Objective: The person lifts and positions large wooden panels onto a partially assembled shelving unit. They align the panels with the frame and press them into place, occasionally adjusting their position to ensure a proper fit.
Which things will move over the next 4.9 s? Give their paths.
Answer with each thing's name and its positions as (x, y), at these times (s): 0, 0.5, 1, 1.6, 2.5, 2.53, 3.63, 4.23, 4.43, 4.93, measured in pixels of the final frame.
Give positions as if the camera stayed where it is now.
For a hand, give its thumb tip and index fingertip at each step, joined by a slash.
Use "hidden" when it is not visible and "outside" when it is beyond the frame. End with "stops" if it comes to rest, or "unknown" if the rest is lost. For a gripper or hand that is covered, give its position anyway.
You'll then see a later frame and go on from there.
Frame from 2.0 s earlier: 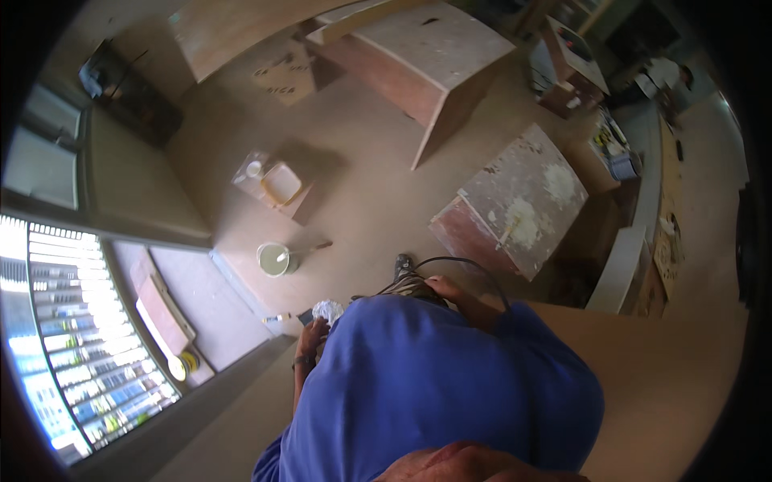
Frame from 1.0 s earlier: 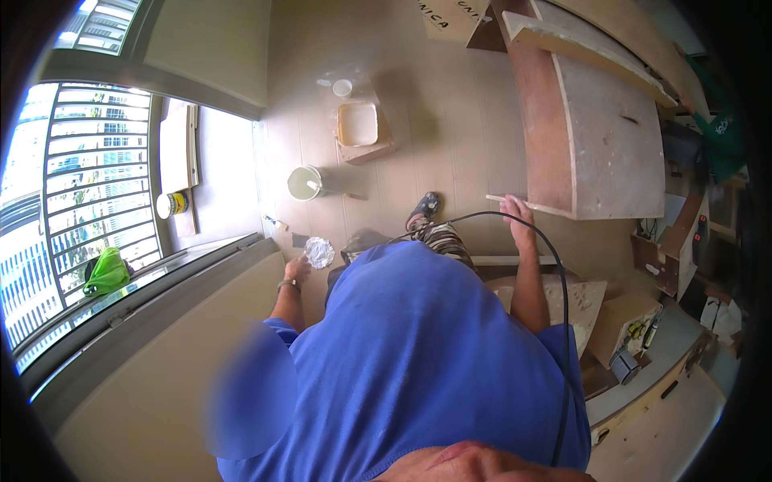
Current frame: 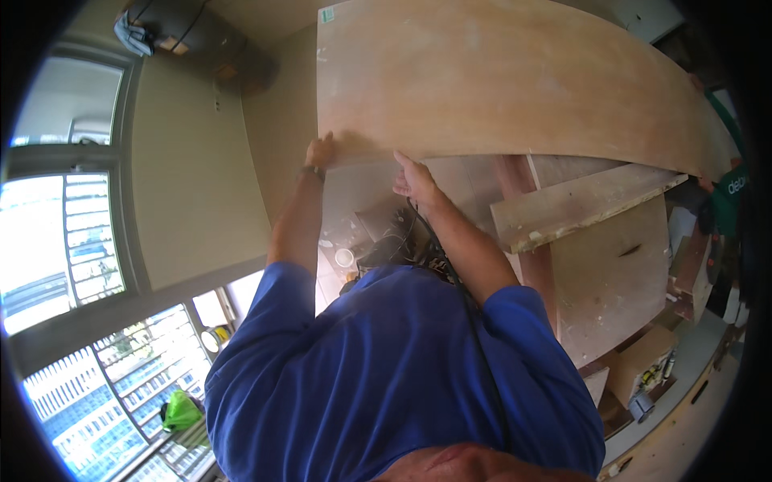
large plywood panel with green label: (507, 84) (506, 68) (477, 32) (503, 56) (307, 26) (295, 24) (417, 4) (529, 161) (523, 219) (494, 301)
left hand: (331, 133)/(322, 143) (318, 76)/(331, 81) (336, 62)/(345, 68) (316, 14)/(324, 25) (337, 1)/(338, 10) outside/(338, 9) (337, 21)/(337, 30) (315, 93)/(319, 109) (314, 120)/(324, 134) (301, 216)/(313, 221)
right hand: (395, 153)/(398, 165) (398, 151)/(391, 156) (418, 164)/(413, 164) (385, 177)/(385, 178) (359, 176)/(362, 186) (358, 174)/(361, 183) (369, 213)/(371, 226) (335, 285)/(361, 282) (357, 331)/(379, 322) (360, 362)/(378, 351)

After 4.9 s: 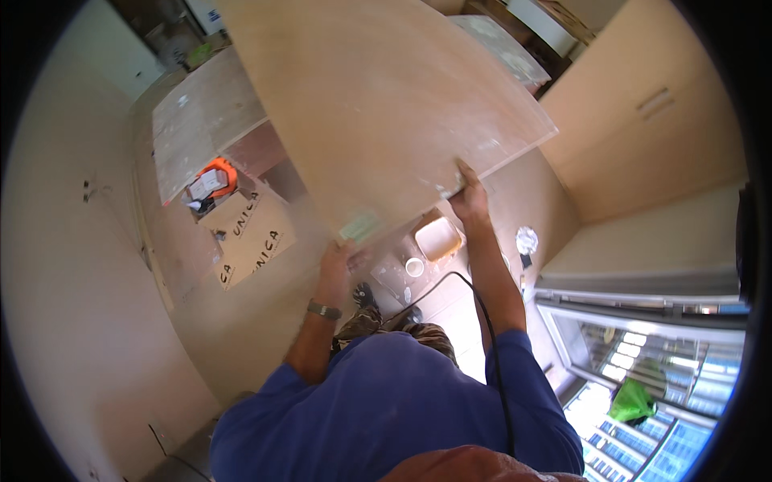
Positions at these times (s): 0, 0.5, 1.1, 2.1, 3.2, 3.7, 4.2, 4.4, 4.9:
large plywood panel with green label: (368, 84) (373, 90) (358, 78) (375, 67) stops
left hand: (347, 241)/(353, 237) (355, 254)/(360, 253) (365, 249)/(374, 249) (354, 246)/(362, 242) stops
right hand: (461, 164)/(448, 157) (457, 184)/(445, 179) (464, 183)/(452, 177) (455, 184)/(447, 186) stops

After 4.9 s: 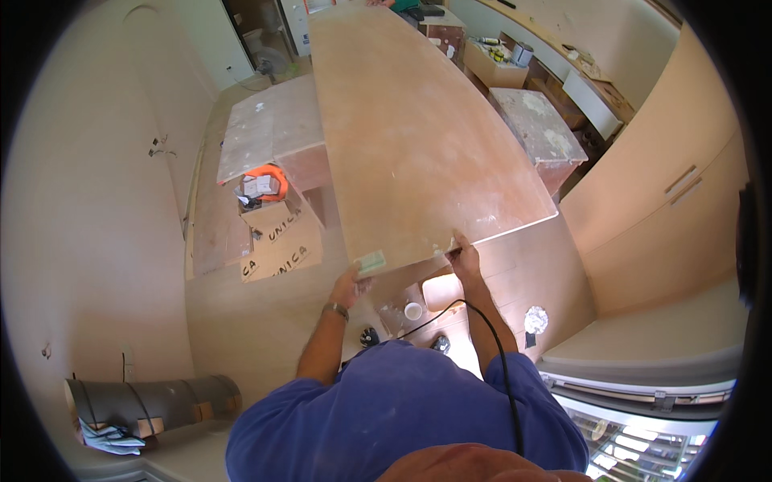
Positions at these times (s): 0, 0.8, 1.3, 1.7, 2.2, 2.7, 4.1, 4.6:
large plywood panel with green label: (404, 120) (445, 131) (453, 132) (464, 126) (451, 119) (441, 75) (271, 52) (271, 52)
left hand: (356, 262)/(366, 264) (342, 246)/(351, 252) (340, 245)/(348, 252) (344, 241)/(352, 244) (326, 223)/(333, 216) (331, 186)/(335, 185) (281, 341)/(283, 347) (278, 295)/(280, 301)
right hand: (457, 234)/(450, 233) (456, 230)/(450, 229) (475, 222)/(466, 216) (500, 200)/(493, 197) (501, 188)/(493, 185) (494, 110)/(489, 114) (356, 77)/(364, 80) (381, 219)/(380, 221)

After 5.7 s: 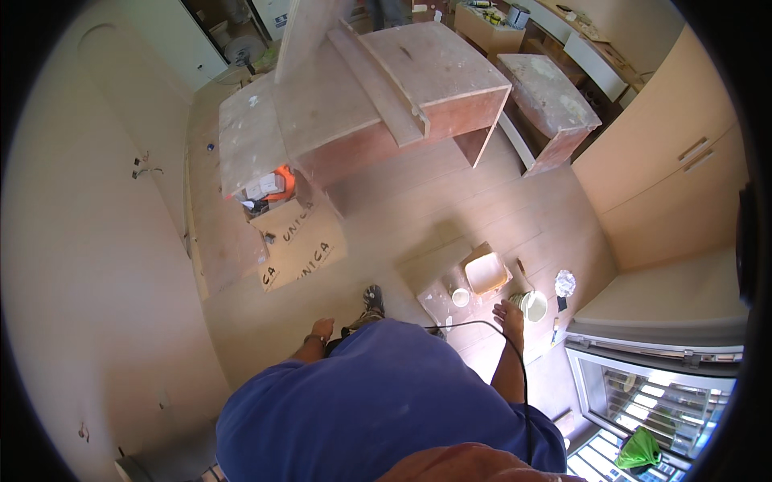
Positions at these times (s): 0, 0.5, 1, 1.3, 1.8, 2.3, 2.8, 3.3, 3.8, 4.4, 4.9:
large plywood panel with green label: (308, 27) (308, 27) (308, 27) outside outside outside outside (414, 18) (381, 15) (371, 28) (374, 22)
left hand: (333, 320)/(333, 325) (293, 233)/(299, 234) (292, 102)/(275, 94) (309, 63)/(295, 58) (312, 66)/(303, 56) (319, 34)/(313, 19) (410, 57)/(408, 45) (369, 110)/(367, 106) (330, 50)/(341, 54) (343, 67)/(346, 69) (343, 73)/(346, 76)
right hand: (507, 301)/(502, 301) (507, 232)/(503, 231) (492, 148)/(491, 149) (427, 65)/(428, 65) (314, 19)/(324, 12) outside (454, 35)/(455, 36) (436, 44)/(436, 46) (387, 47)/(385, 50) (446, 115)/(441, 120) (477, 206)/(472, 209)

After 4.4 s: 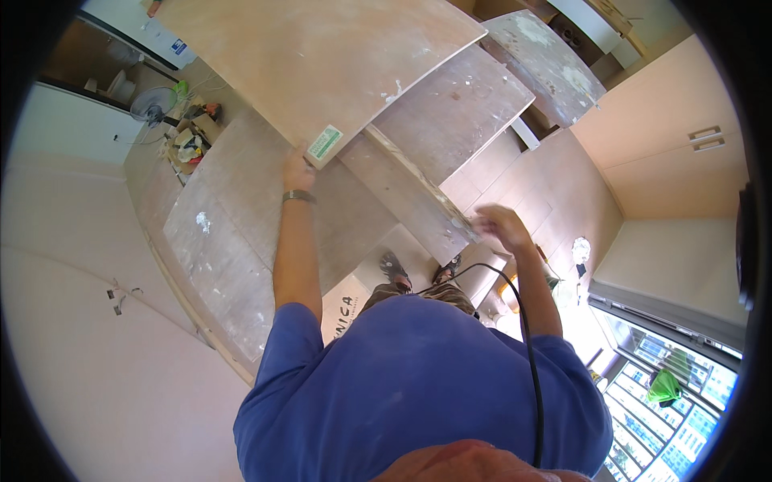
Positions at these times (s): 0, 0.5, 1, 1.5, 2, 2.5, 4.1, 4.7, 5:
large plywood panel with green label: (314, 51) (314, 35) (310, 22) (309, 27) (309, 27) (309, 27) (371, 18) (400, 75) (400, 75)
paint-stained wooden workbench with guide rail: (356, 175) (356, 175) (356, 175) (356, 175) (356, 175) (356, 175) (356, 175) (378, 181) (370, 193)
left hand: (302, 140)/(306, 138) (306, 149)/(310, 149) (320, 153)/(329, 154) (341, 183)/(345, 181) (441, 210)/(427, 203) (390, 215)/(379, 207) (292, 137)/(303, 142) (302, 222)/(294, 225) (340, 303)/(347, 292)
right hand: (488, 210)/(479, 212) (518, 275)/(512, 276) (503, 305)/(501, 308) (510, 280)/(505, 284) (533, 238)/(534, 242) (559, 115)/(554, 117) (494, 12)/(495, 21) (480, 152)/(469, 158) (476, 153)/(465, 155)

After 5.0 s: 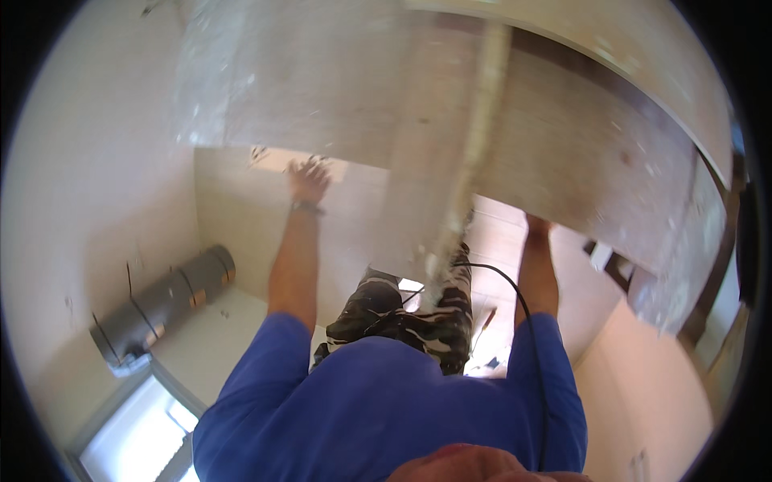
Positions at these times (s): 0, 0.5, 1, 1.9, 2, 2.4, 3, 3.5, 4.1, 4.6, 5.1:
paint-stained wooden workbench with guide rail: (428, 102) (450, 112) (446, 118) (435, 140) (433, 136) (435, 106) (428, 102) (428, 102) (430, 104) (428, 107) (426, 99)
left hand: (288, 163)/(310, 159) (316, 147)/(339, 125) (316, 161)/(341, 137) (321, 217)/(345, 209) (319, 220)/(342, 214) (286, 231)/(311, 230) (285, 229)/(307, 233) (297, 208)/(322, 209) (322, 191)/(344, 189) (325, 202)/(344, 204) (299, 244)/(303, 253)
right hand: (561, 204)/(552, 191) (572, 244)/(563, 235) (570, 268)/(561, 260) (538, 265)/(529, 254) (537, 266)/(528, 255) (524, 258)/(518, 249) (480, 318)/(466, 307) (515, 274)/(502, 261) (528, 248)/(521, 230) (522, 254)/(515, 238) (498, 306)/(486, 300)

